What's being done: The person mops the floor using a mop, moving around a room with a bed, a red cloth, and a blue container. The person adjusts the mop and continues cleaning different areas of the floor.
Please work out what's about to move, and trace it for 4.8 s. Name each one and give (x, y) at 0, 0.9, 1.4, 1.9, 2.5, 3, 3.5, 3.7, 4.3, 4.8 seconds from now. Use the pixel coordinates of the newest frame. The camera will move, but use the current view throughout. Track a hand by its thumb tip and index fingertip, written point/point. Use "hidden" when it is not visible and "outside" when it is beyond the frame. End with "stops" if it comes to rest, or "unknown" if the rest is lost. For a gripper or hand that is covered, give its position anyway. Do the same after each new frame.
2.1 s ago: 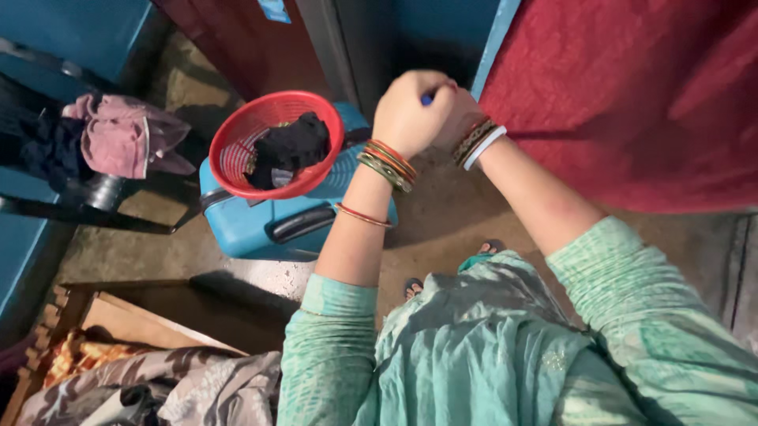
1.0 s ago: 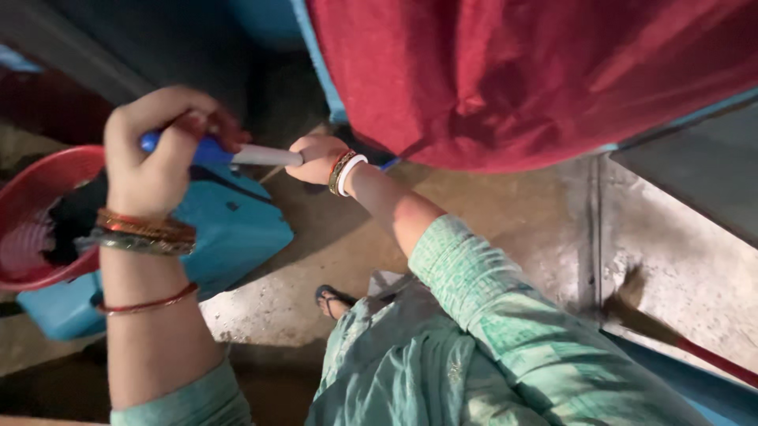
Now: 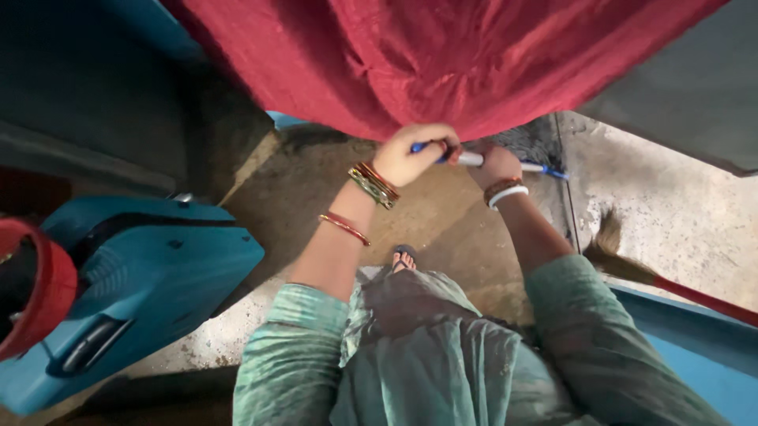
string mop with blue grip: (476, 160) (221, 284) (109, 294) (142, 271) (145, 293) (168, 297) (249, 247) (265, 244) (293, 230) (311, 201)
blue hard-shell suitcase: (130, 290) (130, 290) (130, 290) (144, 281) (186, 270) (187, 274) (206, 235) (214, 214) (213, 168) (216, 158)
red plastic basket of dark clothes: (26, 288) (26, 288) (26, 288) (26, 288) (46, 267) (56, 261) (82, 212) (92, 182) (98, 117) (103, 106)
left hand: (441, 148)/(451, 149) (117, 345)/(126, 338) outside (83, 368)/(63, 365) (49, 364)/outside (61, 348)/outside (130, 306)/(68, 327) (165, 281)/(101, 304) (186, 232)/(122, 246) (203, 236)/(133, 240)
right hand: (465, 162)/(471, 160) (232, 257)/(229, 229) (146, 274)/(118, 256) (127, 294)/(147, 287) (122, 301)/(136, 301) (139, 297)/(150, 299) (226, 257)/(235, 265) (239, 252)/(248, 261) (260, 240)/(268, 249) (281, 211)/(286, 221)

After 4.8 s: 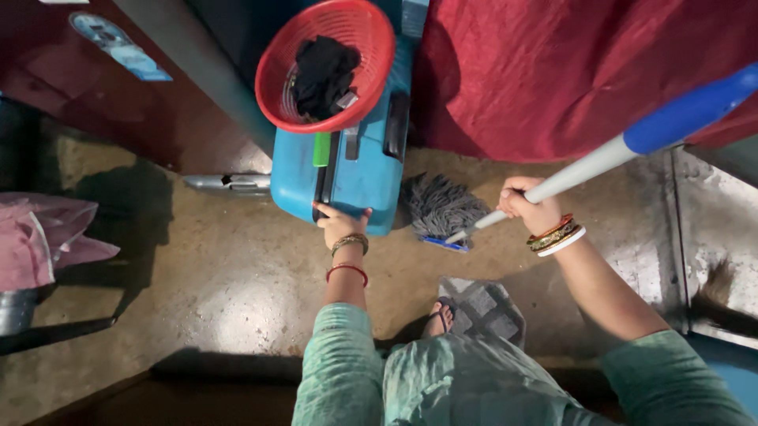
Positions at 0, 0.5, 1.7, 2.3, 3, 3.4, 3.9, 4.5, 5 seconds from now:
string mop with blue grip: (551, 187) (537, 176) (481, 161) (431, 137) (423, 176) (418, 138) (418, 131) (418, 160) (419, 157)
blue hard-shell suitcase: (343, 144) (373, 158) (358, 158) (371, 175) (367, 199) (364, 177) (370, 177) (367, 195) (366, 197)
red plastic basket of dark clothes: (326, 66) (351, 77) (339, 75) (344, 77) (332, 107) (327, 74) (330, 72) (321, 105) (319, 109)
left hand: (373, 212)/(308, 204) (426, 231)/(362, 221) (373, 211)/(318, 206) (344, 195)/(290, 172) (362, 243)/(308, 204) (362, 231)/(317, 178) (339, 197)/(292, 164) (335, 219)/(283, 202) (336, 220)/(284, 208)
right hand: (504, 194)/(510, 205) (496, 186)/(501, 192) (450, 185)/(455, 180) (408, 190)/(412, 155) (411, 226)/(408, 178) (409, 204)/(407, 158) (412, 194)/(408, 151) (411, 216)/(413, 173) (413, 216)/(410, 167)

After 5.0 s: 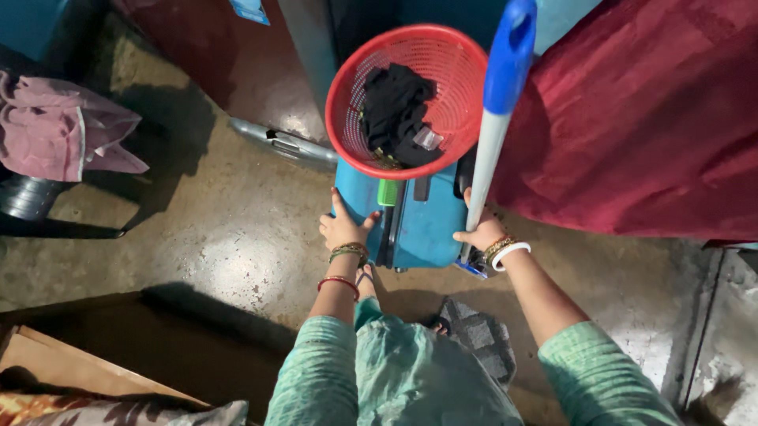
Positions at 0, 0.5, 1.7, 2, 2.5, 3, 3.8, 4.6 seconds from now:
string mop with blue grip: (482, 180) (472, 152) (507, 159) (545, 184) (552, 195) (540, 194) (558, 275) outside
blue hard-shell suitcase: (403, 195) (401, 173) (420, 111) (435, 83) (430, 47) (420, 77) stops
red plastic basket of dark clothes: (407, 102) (399, 56) outside outside outside outside hidden hidden
left hand: (378, 217)/(330, 188) (375, 182)/(329, 149) (415, 151)/(406, 107) (435, 114)/(424, 70) (430, 69)/(426, 25) (448, 101)/(450, 88) outside/(740, 267) outside
right hand: (455, 237)/(469, 187) (450, 205)/(461, 169) (476, 192)/(478, 185) (491, 206)/(494, 201) (498, 202)/(501, 203) (500, 209)/(503, 211) (503, 279)/(501, 262) outside

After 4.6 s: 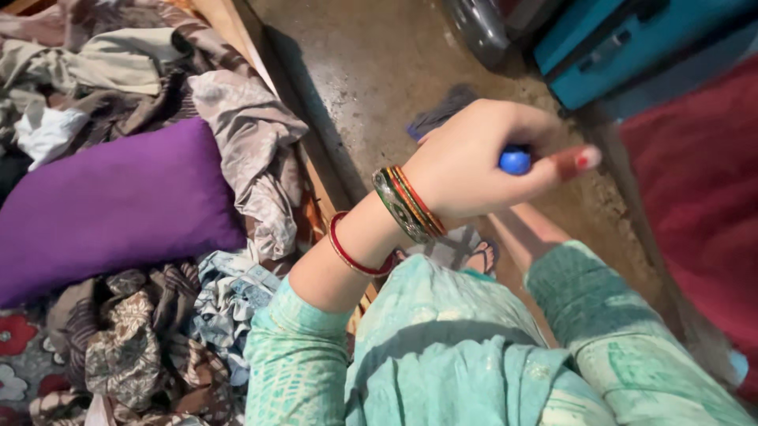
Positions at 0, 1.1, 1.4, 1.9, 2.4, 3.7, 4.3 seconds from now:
string mop with blue grip: (474, 148) (533, 249) (570, 289) (558, 336) (558, 315) (589, 245) (481, 275)
left hand: (583, 166)/(534, 172) (614, 256)/(606, 249) (649, 340)/(634, 333) (590, 400)/(585, 390) (548, 356)/(550, 344) (538, 368)/(532, 360) (467, 315)/(464, 313)
right hand: (502, 108)/(522, 105) (494, 236)/(512, 232) (529, 262)/(541, 259) (527, 296)/(534, 288) (538, 286)/(543, 275) (578, 272)/(588, 267) (488, 290)/(495, 280)

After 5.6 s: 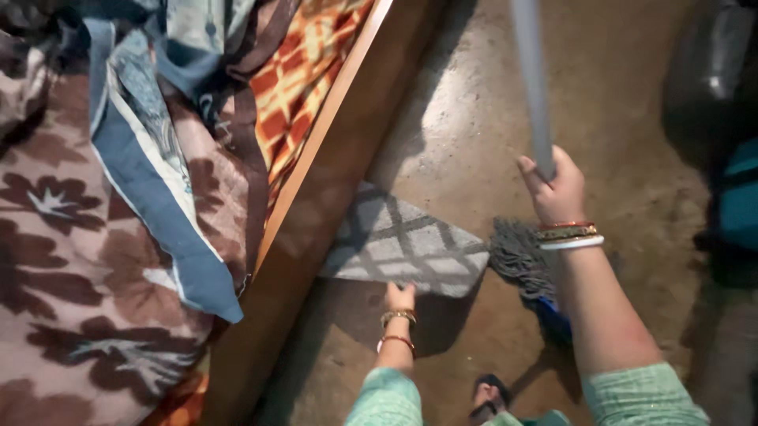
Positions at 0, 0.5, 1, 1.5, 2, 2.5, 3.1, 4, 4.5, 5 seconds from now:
string mop with blue grip: (542, 148) outside outside hidden outside outside hidden hidden hidden hidden
grey diamond-pattern mat: (403, 246) (506, 267) outside outside outside (502, 78) stops
left hand: (416, 280)/(399, 281) (440, 225)/(407, 220) (578, 140)/(563, 144) outside outside outside unknown
right hand: (520, 162)/(529, 166) (675, 235)/(681, 246) outside unknown

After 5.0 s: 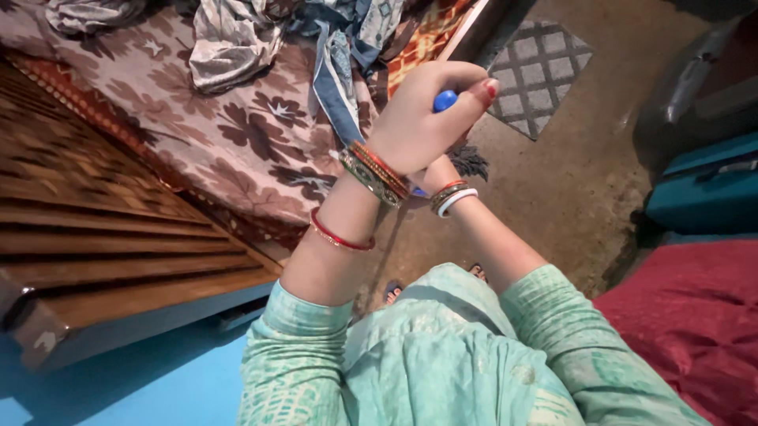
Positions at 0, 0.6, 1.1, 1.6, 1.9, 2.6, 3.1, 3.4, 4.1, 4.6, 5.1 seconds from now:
string mop with blue grip: (436, 148) (442, 186) (451, 177) (497, 205) (494, 233) (463, 291) (489, 234) (479, 297) (457, 257) (465, 191) (490, 220)
left hand: (498, 86)/(480, 107) (475, 252)/(467, 251) (487, 223)/(478, 221) (534, 265)/(542, 266) (517, 295)/(513, 291) (483, 341)/(477, 329) (450, 337)/(447, 294) (493, 345)/(498, 328) (455, 314)/(444, 281) (433, 312)/(423, 280) (461, 341)/(459, 309)
right hand: (402, 148)/(396, 145) (439, 172)/(433, 171) (504, 194)/(493, 187) (520, 263)/(527, 255) (517, 315)/(524, 296) (462, 370)/(471, 350) (505, 287)/(516, 296) (481, 381)/(488, 363) (451, 325)/(456, 310) (464, 263)/(466, 245) (509, 272)/(511, 277)

